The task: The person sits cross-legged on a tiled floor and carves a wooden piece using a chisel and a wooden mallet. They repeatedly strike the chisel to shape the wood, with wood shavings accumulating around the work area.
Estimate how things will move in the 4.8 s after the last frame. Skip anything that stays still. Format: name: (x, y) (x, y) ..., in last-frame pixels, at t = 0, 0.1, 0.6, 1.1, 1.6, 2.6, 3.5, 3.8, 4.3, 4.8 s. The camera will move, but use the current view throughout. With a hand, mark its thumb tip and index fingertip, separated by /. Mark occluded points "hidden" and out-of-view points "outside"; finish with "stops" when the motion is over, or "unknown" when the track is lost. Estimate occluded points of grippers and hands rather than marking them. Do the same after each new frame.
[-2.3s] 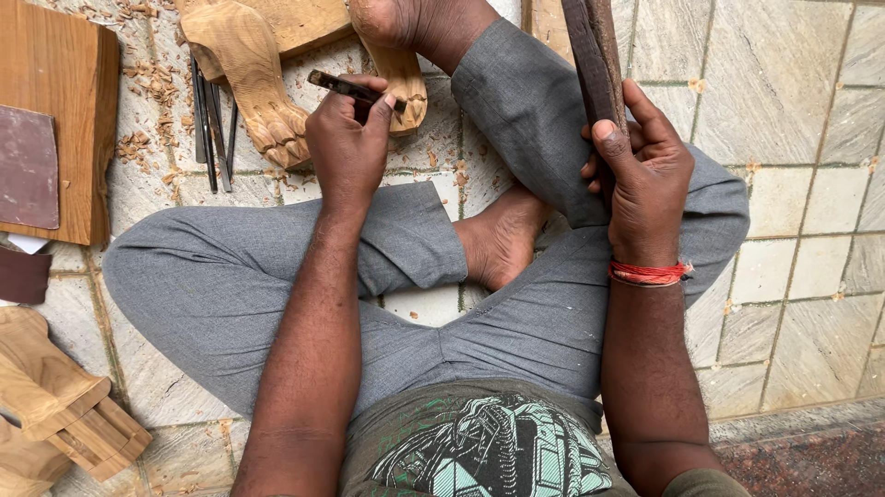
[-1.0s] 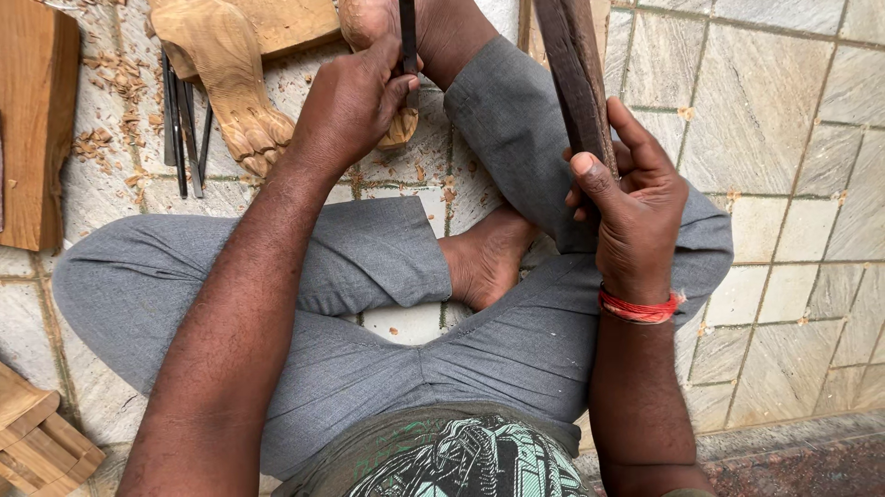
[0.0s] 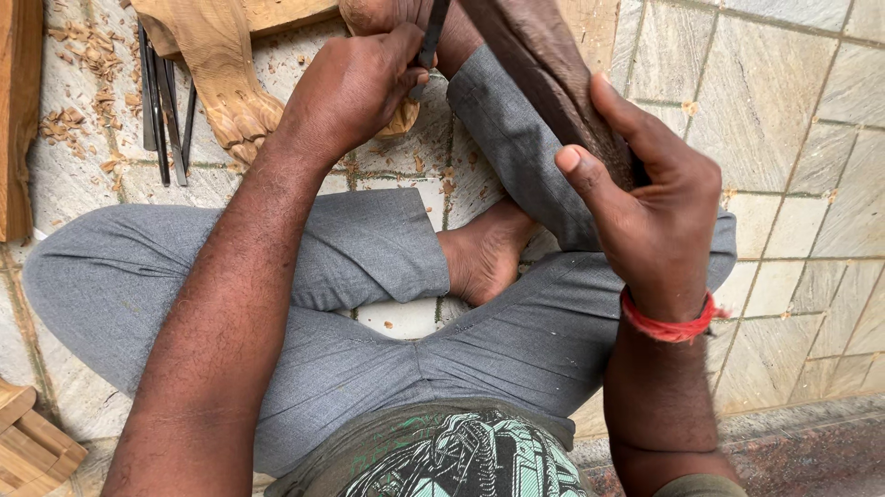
dark wooden mallet stick: (546, 76) (554, 78) (593, 84) (594, 81) (512, 80) (468, 42) (487, 65) (481, 73) (534, 69) (541, 75)
flat metal chisel: (431, 39) (438, 38) (386, 25) (396, 41) (393, 39) (369, 37) (406, 37) (419, 58) (359, 26) (389, 37)
left hand: (428, 74)/(412, 52) (430, 78)/(413, 57) (397, 54)/(384, 38) (406, 71)/(389, 49) (406, 77)/(390, 62) (388, 69)/(362, 41) (400, 79)/(382, 52) (393, 78)/(392, 57) (370, 54)/(354, 29) (385, 65)/(375, 17)
right hand: (560, 150)/(598, 86) (555, 155)/(597, 93) (597, 174)/(636, 116) (598, 166)/(629, 113) (548, 177)/(589, 115) (476, 99)/(502, 12) (519, 154)/(558, 82) (516, 173)/(554, 111) (557, 179)/(593, 118) (562, 185)/(600, 130)

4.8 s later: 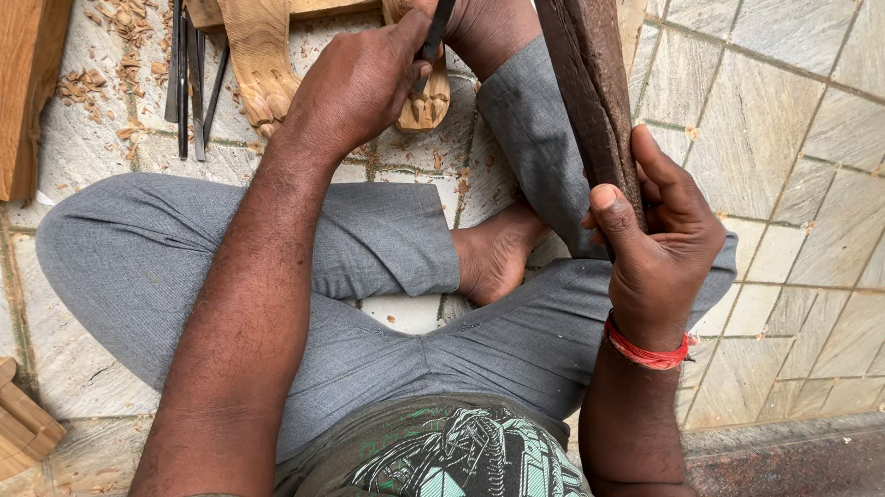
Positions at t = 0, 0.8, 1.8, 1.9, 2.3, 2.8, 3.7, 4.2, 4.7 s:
dark wooden mallet stick: (588, 86) (508, 80) (626, 76) (625, 79) (626, 75) (627, 80) (636, 84) (613, 99) (617, 95)
flat metal chisel: (433, 39) (413, 48) (450, 150) (437, 143) (431, 153) (300, 11) (333, 68) (371, 65) (405, 195)
left hand: (425, 65)/(422, 18) (417, 80)/(403, 55) (465, 182)/(456, 166) (454, 174)/(442, 159) (437, 185)/(427, 170) (218, 16)/outside (335, 84)/(354, 112) (393, 84)/(394, 62) (424, 175)/(425, 176)
right hand: (599, 189)/(636, 142) (555, 201)/(595, 140) (632, 160)/(651, 119) (630, 162)/(650, 120) (628, 159)/(650, 118) (628, 164)/(650, 121) (638, 170)/(649, 124) (628, 173)/(639, 128) (626, 176)/(642, 131)

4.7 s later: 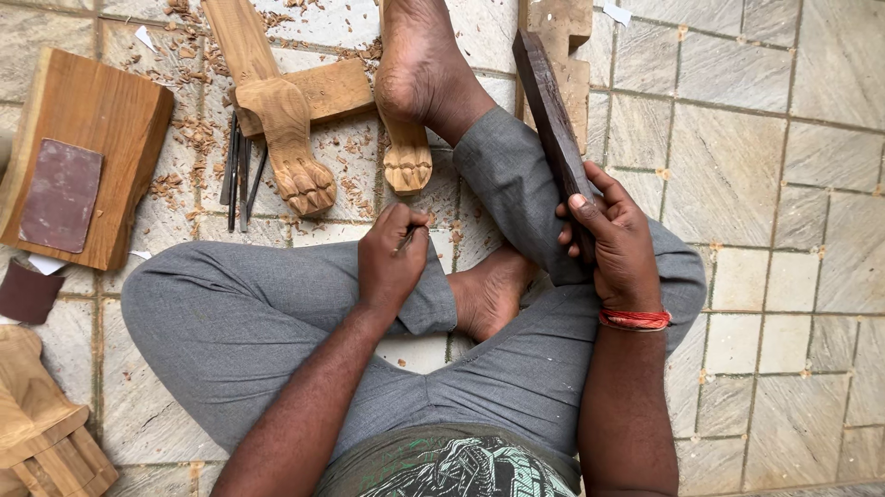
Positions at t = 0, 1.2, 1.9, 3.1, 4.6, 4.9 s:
dark wooden mallet stick: (556, 141) (434, 107) (376, 193) (610, 155) (553, 168) (513, 173)
flat metal chisel: (405, 240) (368, 203) hidden (400, 168) (470, 156) (468, 179)
left hand: (420, 223)/(420, 223) (386, 188)/(376, 187) (402, 201)/(386, 192) (420, 168)/(409, 161) (438, 154)/(448, 151) (429, 159)/(437, 160)
right hand: (574, 198)/(587, 165) (479, 205)/(494, 114) (406, 190)/(361, 159) (628, 150)/(599, 166) (516, 227)/(572, 190) (488, 239)/(539, 200)

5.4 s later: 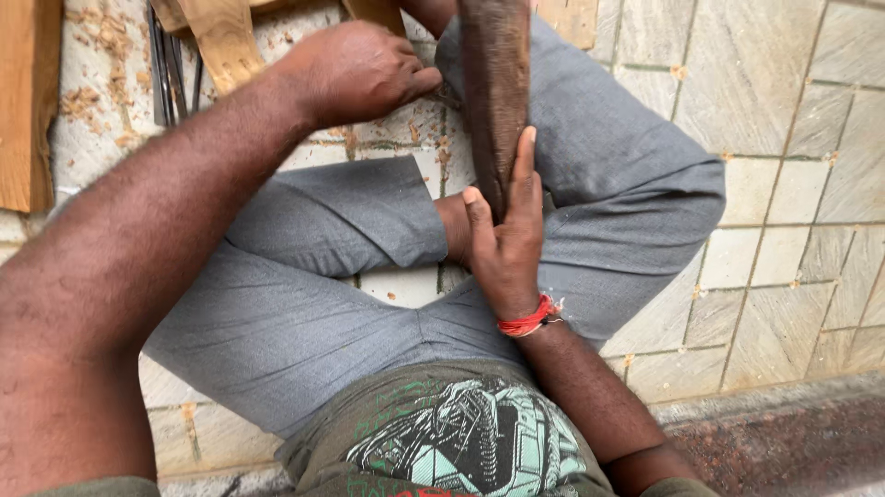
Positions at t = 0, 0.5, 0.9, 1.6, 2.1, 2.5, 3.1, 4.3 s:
dark wooden mallet stick: (495, 94) (565, 102) (552, 100) (405, 36) (423, 46) (538, 84) (554, 94) (546, 89)
flat metal chisel: (442, 94) (362, 40) (374, 48) (360, 42) (350, 39) (374, 38) (349, 61) (372, 93)
left hand: (418, 77)/(415, 76) (385, 56)/(380, 51) (399, 64)/(392, 48) (392, 74)/(377, 64) (390, 63)/(381, 63) (392, 64)/(394, 48) (375, 53)/(366, 53) (389, 84)/(380, 80)
right hand: (474, 198)/(536, 141) (518, 168)/(584, 120) (507, 171)/(572, 118) (463, 124)/(462, 38) (475, 146)/(490, 39) (527, 166)/(566, 100) stops

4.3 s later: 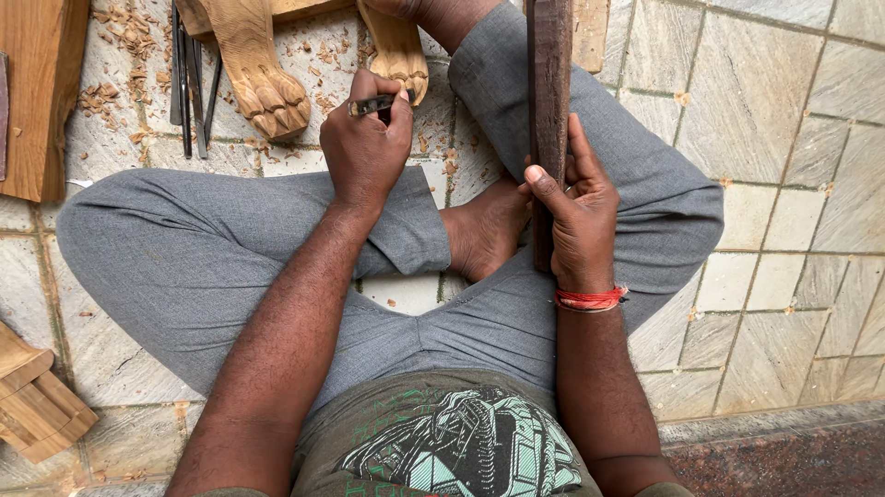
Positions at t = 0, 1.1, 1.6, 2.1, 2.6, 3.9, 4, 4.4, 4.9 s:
dark wooden mallet stick: (549, 104) (429, 95) (482, 48) (635, 84) (574, 114) (487, 97) (481, 94) (504, 98) (461, 97)
flat metal chisel: (380, 102) hidden (363, 95) (373, 77) (429, 62) hidden hidden (437, 85) hidden
left hand: (397, 94)/(389, 90) (404, 93)/(391, 84) (387, 91)/(376, 99) (401, 106)/(389, 90) (416, 73)/(427, 67) (417, 85)/(437, 65) (418, 89)/(430, 74) (413, 88)/(426, 70) (407, 85)/(436, 75)
right hand: (531, 172)/(571, 115) (489, 138)/(477, 79) (536, 124)/(563, 39) (606, 102)/(646, 48) (555, 166)/(602, 103) (487, 170)/(532, 118) (484, 173)/(524, 119) (490, 174)/(543, 121) (479, 180)/(516, 124)

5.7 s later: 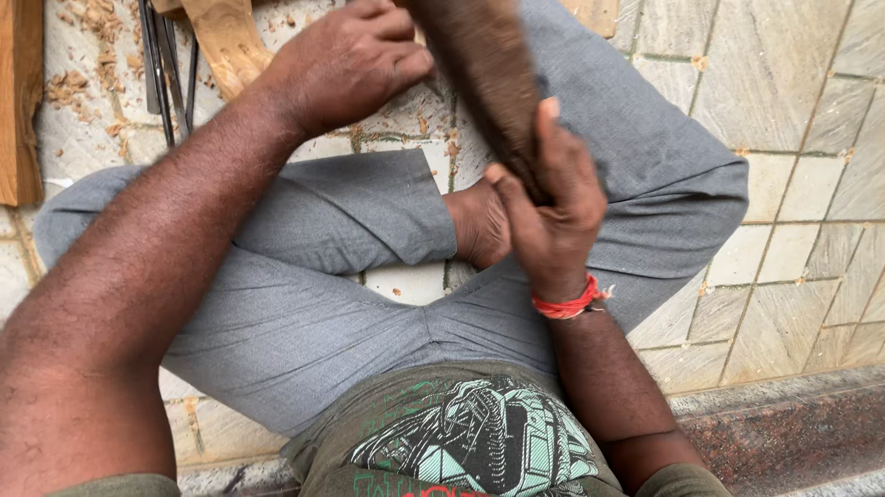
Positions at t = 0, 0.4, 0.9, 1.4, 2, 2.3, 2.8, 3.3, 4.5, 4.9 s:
dark wooden mallet stick: (484, 76) (610, 78) (558, 80) (528, 80) (481, 73) (458, 75) (446, 70) (658, 53) (637, 60) (591, 0)
flat metal chisel: hidden (415, 45) (426, 56) (430, 53) hidden hidden hidden (387, 89) outside outside
left hand: (407, 68)/(418, 63) (391, 49)/(396, 44) (397, 47)/(415, 44) (395, 49)/(411, 44) (401, 52)/(427, 44) (409, 50)/(431, 45) (418, 61)/(423, 54) (409, 82)/(399, 74) (423, 24)/(427, 3) (427, 25)/outside
right hand: (490, 168)/(548, 103) (564, 141)/(639, 91) (524, 163)/(604, 109) (510, 173)/(584, 118) (501, 170)/(539, 119) (491, 169)/(522, 109) (494, 177)/(526, 118) (616, 128)/(670, 74) (603, 128)/(658, 75) (557, 77)/outside

